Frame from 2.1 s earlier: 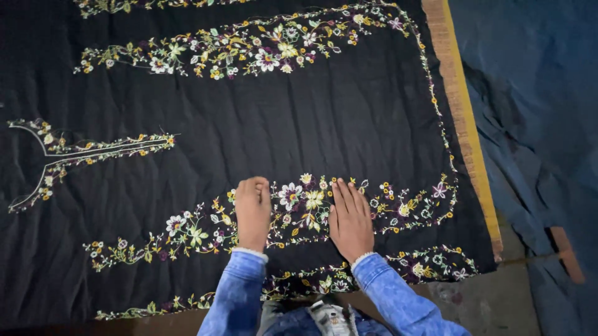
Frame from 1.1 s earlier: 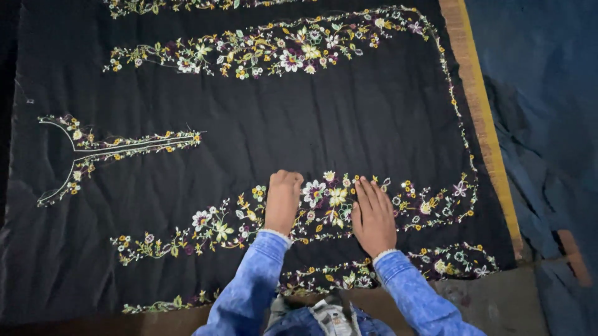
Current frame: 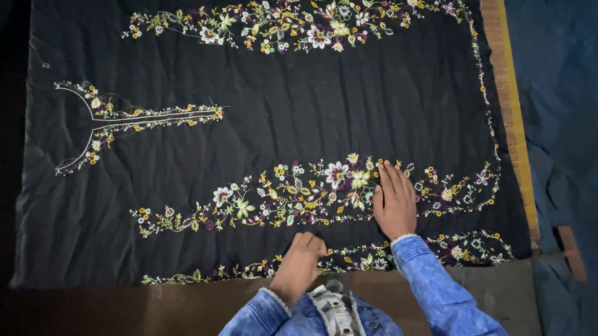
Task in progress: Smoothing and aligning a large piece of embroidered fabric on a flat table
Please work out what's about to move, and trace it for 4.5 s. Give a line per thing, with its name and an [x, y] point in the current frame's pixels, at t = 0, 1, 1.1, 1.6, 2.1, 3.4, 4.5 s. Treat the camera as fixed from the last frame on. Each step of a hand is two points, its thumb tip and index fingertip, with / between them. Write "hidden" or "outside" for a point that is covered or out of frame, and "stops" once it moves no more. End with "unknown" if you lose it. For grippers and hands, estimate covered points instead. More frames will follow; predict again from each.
black floral embroidered fabric: [285, 105] [285, 105] [285, 105] [285, 105] [267, 108] [252, 79] [254, 66]
left hand: [307, 259]/[321, 257] [173, 230]/[185, 223] [133, 229]/[140, 221] [3, 221]/[13, 218] [62, 205]/[27, 190] [143, 145]/[145, 135] [224, 109]/[225, 107]
right hand: [379, 188]/[381, 166] [353, 187]/[358, 165] [323, 188]/[325, 165] [194, 208]/[189, 189] [204, 185]/[207, 165] [223, 134]/[231, 118] [243, 118]/[235, 98]

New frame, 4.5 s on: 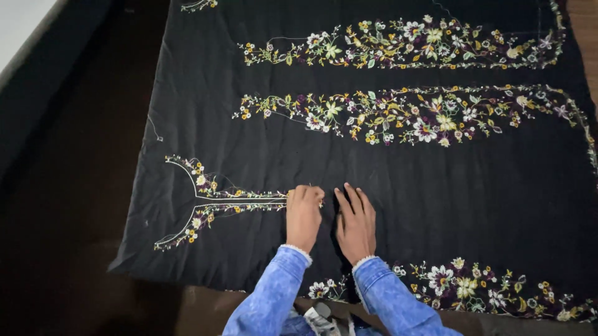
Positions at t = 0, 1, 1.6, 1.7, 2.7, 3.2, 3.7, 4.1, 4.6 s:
left hand: [321, 198]/[322, 196] [310, 190]/[317, 183] [318, 190]/[320, 193] [318, 190]/[319, 194] [297, 200]/[297, 197] [299, 205]/[297, 203] [235, 175]/[234, 178] [299, 204]/[302, 202] [311, 209]/[307, 208]

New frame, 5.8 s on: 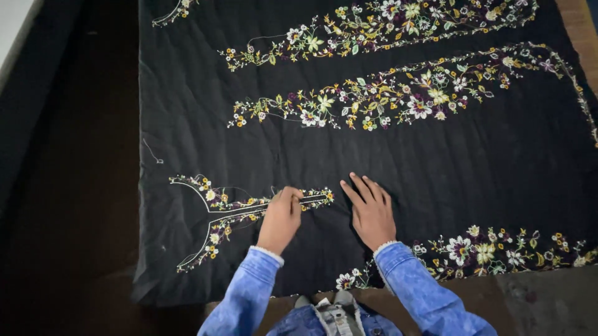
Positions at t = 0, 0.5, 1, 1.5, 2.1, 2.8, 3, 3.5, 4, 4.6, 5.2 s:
left hand: [294, 199]/[300, 197] [312, 215]/[311, 214] [309, 205]/[308, 208] [235, 189]/[235, 191] [289, 199]/[285, 199] [294, 207]/[294, 212] [279, 213]/[281, 216] [301, 206]/[295, 196] [299, 204]/[297, 204] [305, 200]/[300, 195] [293, 212]/[286, 213]
right hand: [356, 203]/[341, 183] [356, 204]/[341, 183] [356, 202]/[340, 182] [358, 203]/[343, 183] [334, 205]/[319, 186] [291, 185]/[286, 172] [292, 185]/[288, 171] [312, 190]/[304, 177] [317, 197]/[297, 187] [313, 200]/[303, 190] [317, 199]/[299, 183]

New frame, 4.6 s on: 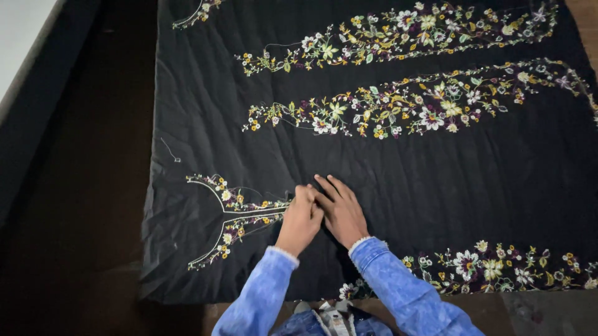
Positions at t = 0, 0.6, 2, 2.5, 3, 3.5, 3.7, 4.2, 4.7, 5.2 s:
left hand: [314, 206]/[310, 201] [301, 216]/[294, 217] [302, 220]/[301, 209] [290, 224]/[291, 226] [296, 230]/[295, 233] [295, 219]/[297, 219] [259, 208]/[263, 207] [330, 243]/[309, 222] [305, 211]/[303, 212] [266, 222]/[271, 211]

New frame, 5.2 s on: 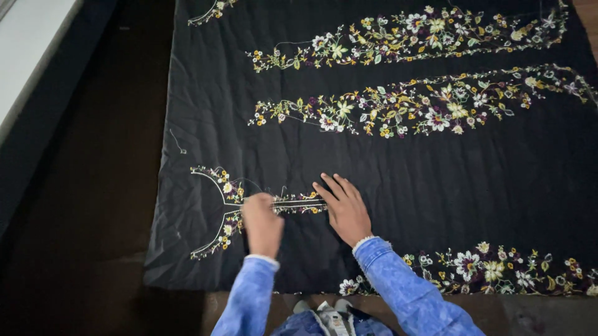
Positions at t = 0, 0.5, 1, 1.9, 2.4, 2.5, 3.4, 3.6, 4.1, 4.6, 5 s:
left hand: [269, 216]/[273, 205] [296, 215]/[285, 200] [279, 211]/[279, 215] [285, 220]/[285, 226] [285, 199]/[295, 211] [285, 199]/[290, 213] [275, 192]/[285, 204] [276, 189]/[281, 193] [282, 201]/[276, 195] [278, 195]/[281, 200] [279, 194]/[282, 199]
right hand: [330, 204]/[312, 184] [331, 204]/[313, 185] [331, 203]/[314, 185] [297, 200]/[295, 181] [300, 205]/[296, 181] [300, 203]/[294, 181] [307, 204]/[304, 179] stops

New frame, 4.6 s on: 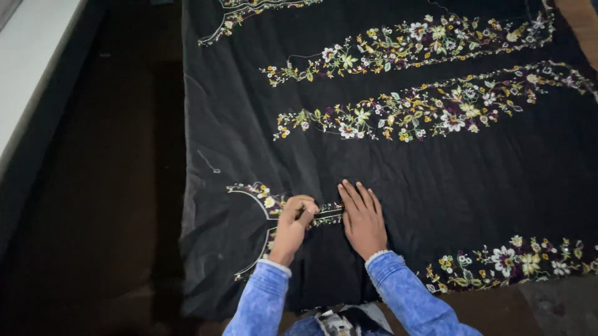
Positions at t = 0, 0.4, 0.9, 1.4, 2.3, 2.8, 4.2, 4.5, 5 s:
left hand: [314, 206]/[317, 212] [310, 206]/[315, 211] [272, 221]/[277, 222] [298, 216]/[297, 205] [302, 212]/[299, 216] [258, 218]/[258, 221] [275, 218]/[276, 214] [278, 228]/[279, 227] [292, 216]/[285, 212]
right hand: [347, 211]/[338, 186] [346, 210]/[338, 186] [350, 208]/[342, 184] [342, 208]/[336, 188] [314, 203]/[315, 182] [318, 206]/[314, 185] [319, 206]/[316, 186] [319, 206]/[315, 185] [282, 200]/[286, 174]

